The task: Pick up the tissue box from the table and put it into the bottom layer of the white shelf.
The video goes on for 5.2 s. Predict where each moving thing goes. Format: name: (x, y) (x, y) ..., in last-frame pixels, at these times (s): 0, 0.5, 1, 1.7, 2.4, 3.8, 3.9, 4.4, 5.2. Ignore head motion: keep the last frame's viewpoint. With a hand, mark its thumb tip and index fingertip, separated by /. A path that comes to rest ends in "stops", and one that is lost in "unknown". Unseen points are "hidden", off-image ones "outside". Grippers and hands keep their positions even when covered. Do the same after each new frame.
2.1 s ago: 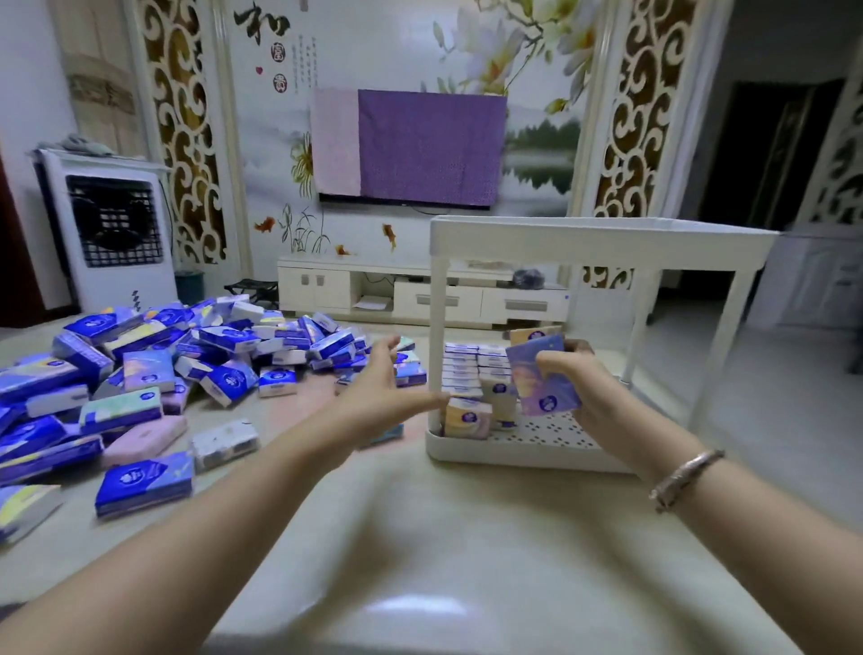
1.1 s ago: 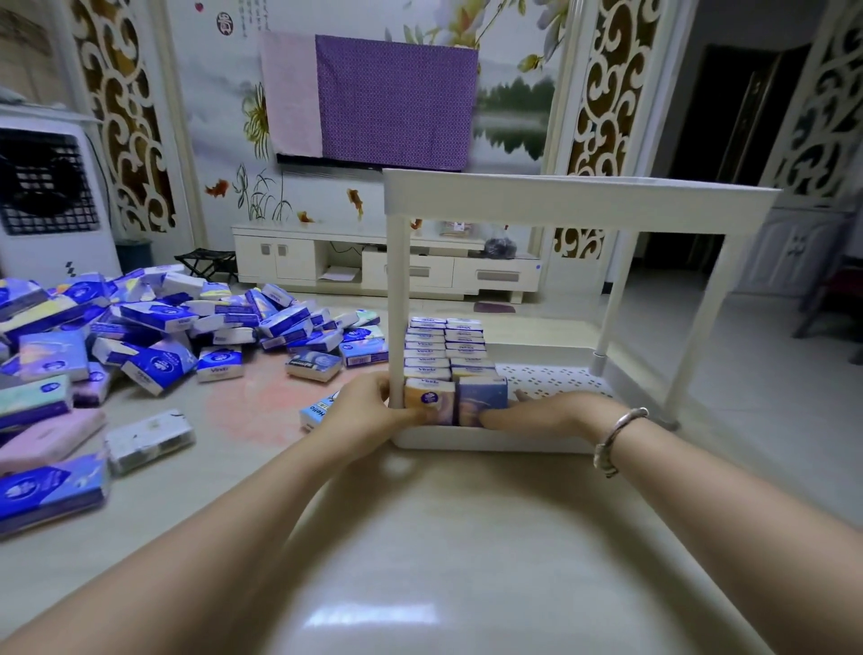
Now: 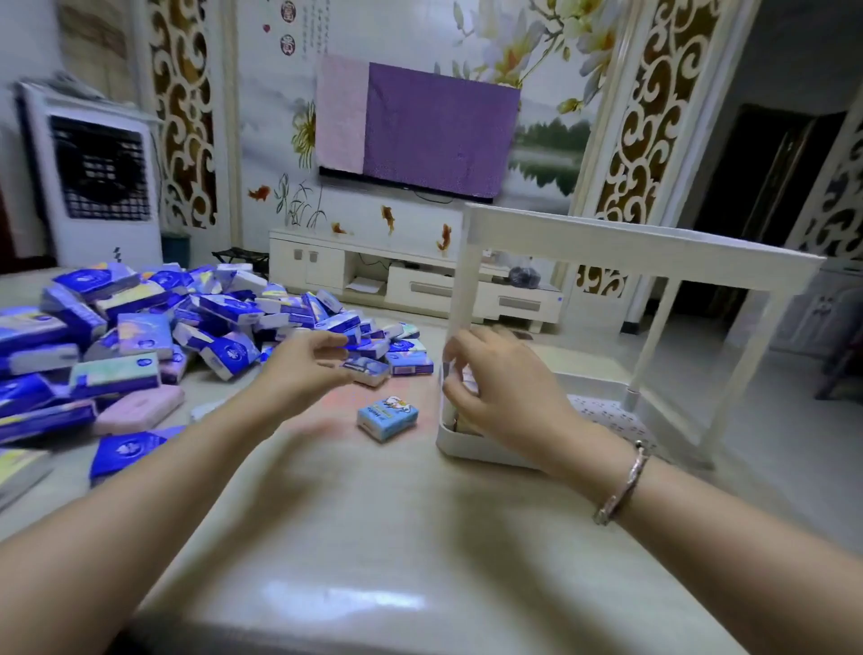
bunch of green and blue tissue packs: (115, 374) (115, 374) (143, 342) (115, 316) (288, 319) (550, 382) (551, 381) (541, 374) (542, 370)
left hand: (356, 377)/(349, 340) (139, 370)/(119, 338) (173, 347)/(118, 343) (131, 289)/(110, 294) (260, 284)/(314, 304) (515, 354)/(513, 341) (516, 354)/(512, 339) (514, 357)/(511, 340) (518, 337)/(538, 331)
right hand: (448, 364)/(447, 358) (246, 359)/(242, 326) (243, 320)/(241, 308) (212, 362)/(233, 339) (273, 361)/(279, 286) (539, 378)/(564, 346) (543, 383)/(577, 356) (537, 394)/(544, 392) (586, 368)/(562, 353)

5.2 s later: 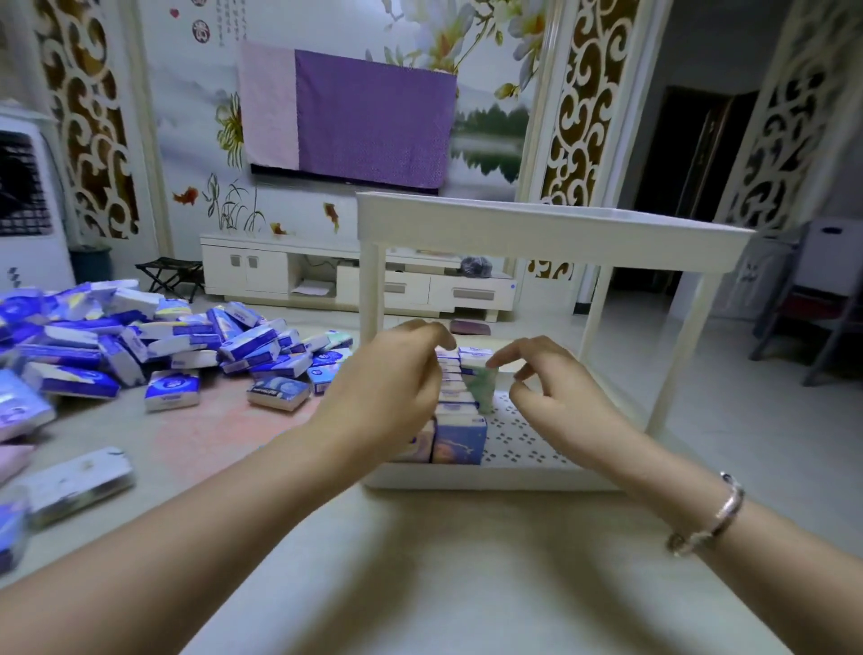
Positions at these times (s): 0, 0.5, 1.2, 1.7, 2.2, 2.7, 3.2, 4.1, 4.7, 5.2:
bunch of blue-pink tissue packs: hidden outside outside outside outside outside (122, 355) (551, 387) (499, 404) (490, 399)
left hand: (429, 348)/(454, 337) (72, 384)/(101, 368) (30, 374)/outside outside/(39, 361) (28, 325)/(30, 346) (0, 321)/(55, 355) (126, 299)/(214, 341) (518, 330)/(480, 348) (486, 419)/(450, 369) (489, 407)/(453, 360)
right hand: (512, 374)/(486, 358) (199, 404)/(176, 398) (65, 392)/(59, 362) (33, 364)/(13, 354) (156, 342)/(170, 305) (137, 302)/(138, 317) (227, 357)/(197, 308) (534, 402)/(528, 374) (488, 424)/(496, 395) (503, 428)/(519, 385)

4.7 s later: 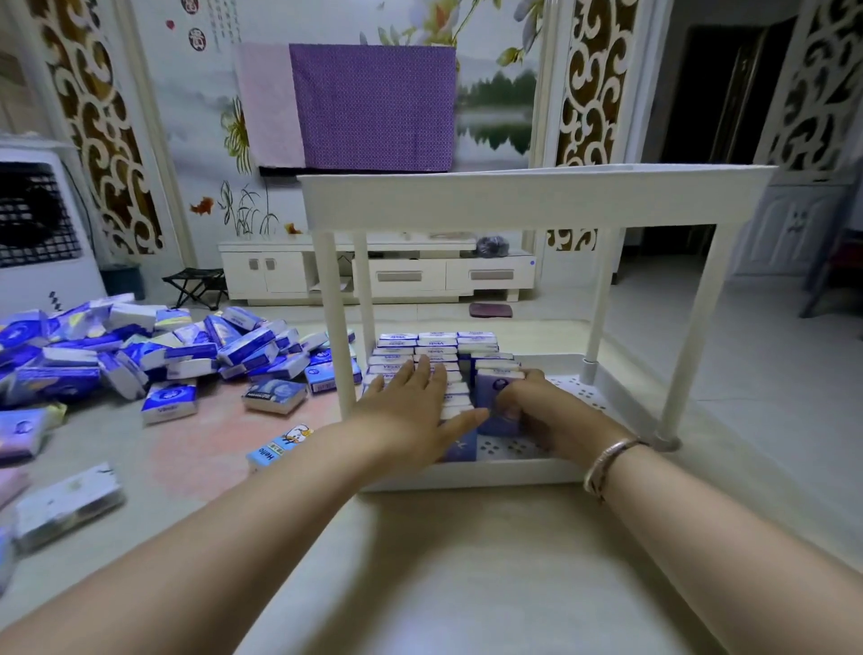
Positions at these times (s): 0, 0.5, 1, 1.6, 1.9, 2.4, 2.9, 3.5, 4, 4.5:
bunch of blue-pink tissue packs: (498, 393) (487, 388) hidden hidden hidden hidden hidden hidden (481, 371) (481, 371)
bunch of purple-pink tissue packs: hidden hidden outside outside outside (6, 382) (42, 387) (31, 386) (72, 383) (305, 350)
left hand: (480, 411)/(443, 359) (480, 398)/(444, 349) (279, 396)/(305, 388) outside outside (31, 391)/outside (49, 347)/(51, 361) (31, 348)/(31, 358) (89, 354)/(41, 331) (277, 342)/(304, 243)
right hand: (489, 414)/(500, 381) (504, 418)/(523, 370) (370, 390)/(336, 371) (118, 409)/(108, 390) (117, 401)/(123, 381) (131, 402)/(146, 385) (91, 370)/(62, 368) (234, 358)/(230, 344) (110, 345)/(112, 366) (299, 329)/(321, 328)

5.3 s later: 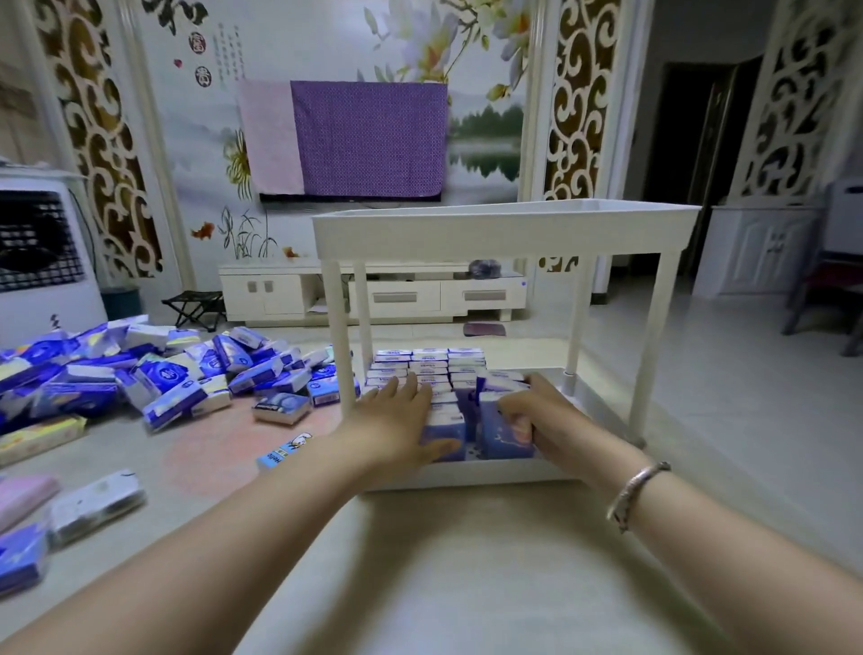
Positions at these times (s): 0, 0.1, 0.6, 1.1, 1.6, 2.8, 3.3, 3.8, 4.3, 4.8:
bunch of purple-pink tissue packs: (503, 419) (495, 423) (482, 425) stops
bunch of dark blue tissue packs: hidden hidden (169, 403) (169, 403) (169, 403) (102, 408) (77, 410) (157, 427) (148, 426) (143, 385)
left hand: (459, 439)/(432, 372) (451, 438)/(431, 376) (449, 439)/(429, 376) (333, 404)/(364, 391) (114, 427)/(133, 407) (106, 400)/(91, 381) (118, 396)/(72, 402) (171, 434)/(154, 408) (158, 433)/(130, 405) (132, 353)/(123, 350)
right hand: (497, 416)/(501, 393) (494, 424)/(497, 385) (490, 439)/(485, 383) (452, 396)/(432, 364) (214, 434)/(201, 415) (185, 417)/(185, 401) (183, 415)/(167, 400) (265, 389)/(271, 373) (241, 390)/(226, 368) (171, 377)/(168, 369)

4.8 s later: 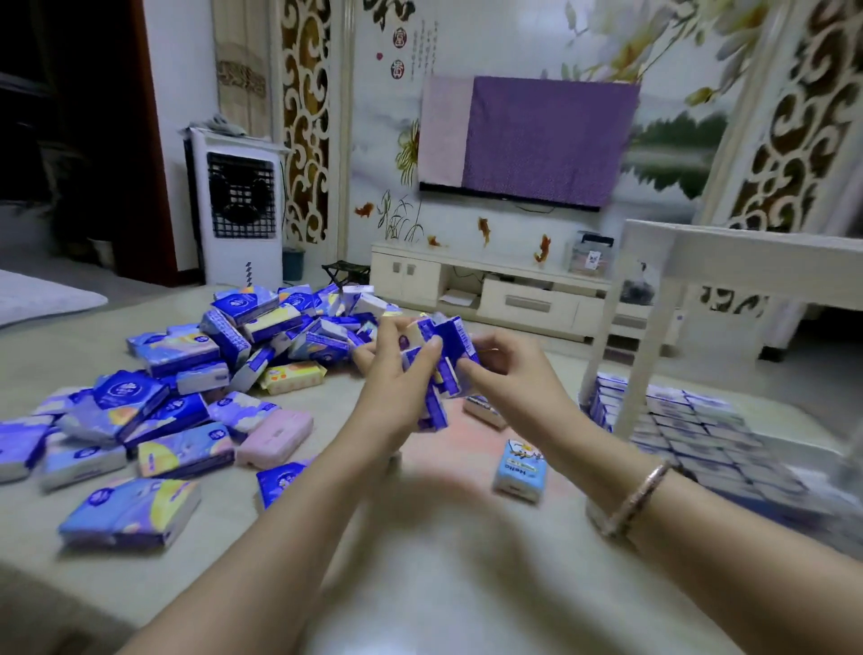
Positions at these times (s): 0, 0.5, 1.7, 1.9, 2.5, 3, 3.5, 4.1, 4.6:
bunch of dark blue tissue packs: (437, 365) (749, 436) (784, 445) (786, 446) (782, 435) stops
left hand: (436, 333)/(427, 327) (776, 364)/(733, 354) (717, 423)/(699, 393) (715, 423)/(697, 395) (710, 408)/(700, 401) (690, 431)/(716, 427) (381, 391)/(410, 382) (278, 366)/(293, 345) (322, 334)/(319, 349)
right hand: (459, 362)/(449, 352) (701, 462)/(694, 383) (763, 451)/(784, 424) (754, 453)/(775, 459) (800, 468)/(790, 448) (821, 428)/(773, 402) (483, 401)/(459, 387) (351, 361)/(364, 323) (371, 357)/(374, 354)

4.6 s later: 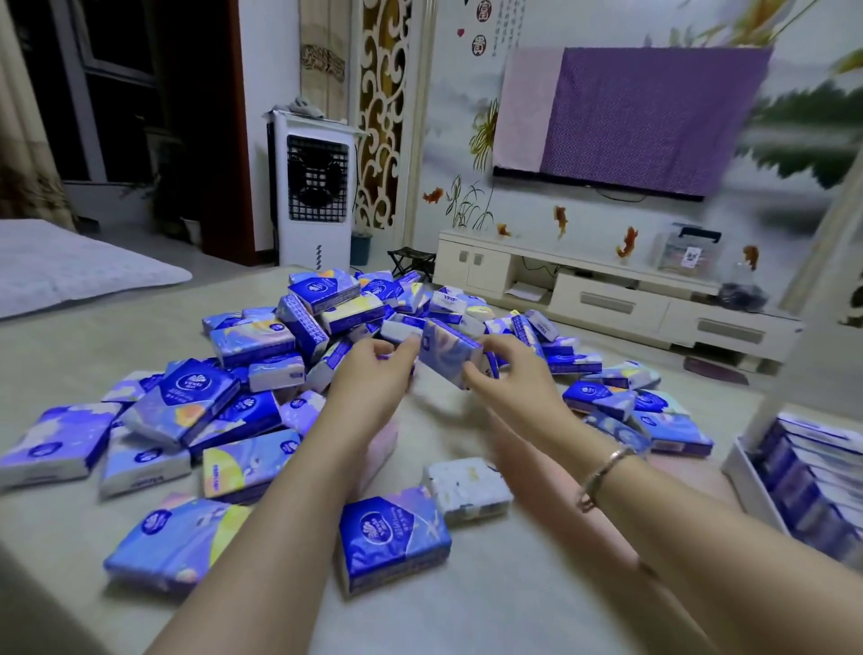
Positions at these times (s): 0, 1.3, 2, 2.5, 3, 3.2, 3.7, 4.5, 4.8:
bunch of blue-violet tissue packs: (449, 351) (475, 392) (656, 449) outside outside outside outside outside outside
left hand: (415, 334)/(409, 350) (500, 352)/(477, 356) (664, 400)/(623, 383) outside outside outside outside outside (517, 402)/(550, 417)
right hand: (469, 364)/(470, 360) (572, 395)/(593, 381) (698, 433)/(671, 421) outside outside outside outside outside (677, 485)/(648, 451)

